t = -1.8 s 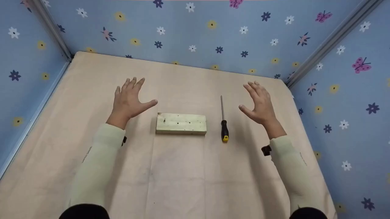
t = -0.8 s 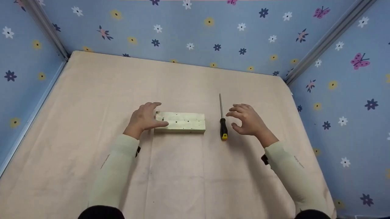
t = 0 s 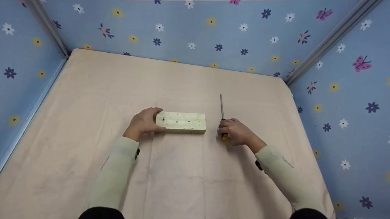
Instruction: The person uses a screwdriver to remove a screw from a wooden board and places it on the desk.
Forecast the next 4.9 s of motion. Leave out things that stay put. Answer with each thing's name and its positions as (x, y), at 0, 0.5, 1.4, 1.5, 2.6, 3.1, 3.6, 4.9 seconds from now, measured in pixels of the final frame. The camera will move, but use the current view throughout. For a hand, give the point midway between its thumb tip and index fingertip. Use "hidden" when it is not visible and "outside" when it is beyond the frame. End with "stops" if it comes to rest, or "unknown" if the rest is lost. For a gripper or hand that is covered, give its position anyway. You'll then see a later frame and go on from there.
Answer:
black and yellow screwdriver: (223, 122) (223, 121) (222, 116) (221, 115) (227, 95) (210, 97) (190, 101) (177, 102)
right hand: (219, 133) (219, 134) (216, 129) (216, 127) (233, 90) (218, 89) (198, 89) (181, 91)

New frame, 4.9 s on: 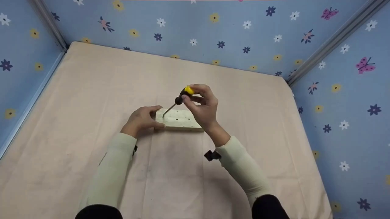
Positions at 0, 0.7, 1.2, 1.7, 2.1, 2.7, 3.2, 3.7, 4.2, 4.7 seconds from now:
black and yellow screwdriver: (179, 100) (174, 97) stops
right hand: (182, 89) (172, 83) (169, 81) (168, 80) (166, 80) (167, 79) (169, 79) stops

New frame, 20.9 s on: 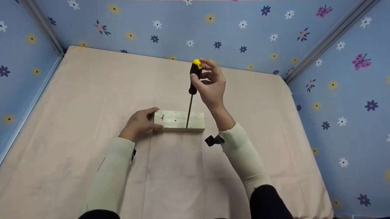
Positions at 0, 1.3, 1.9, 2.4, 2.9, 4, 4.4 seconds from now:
black and yellow screwdriver: (193, 91) (220, 91) (231, 98) (233, 106) (232, 110) (230, 113) (231, 114)
right hand: (192, 66) (218, 67) (226, 75) (227, 85) (225, 91) stops

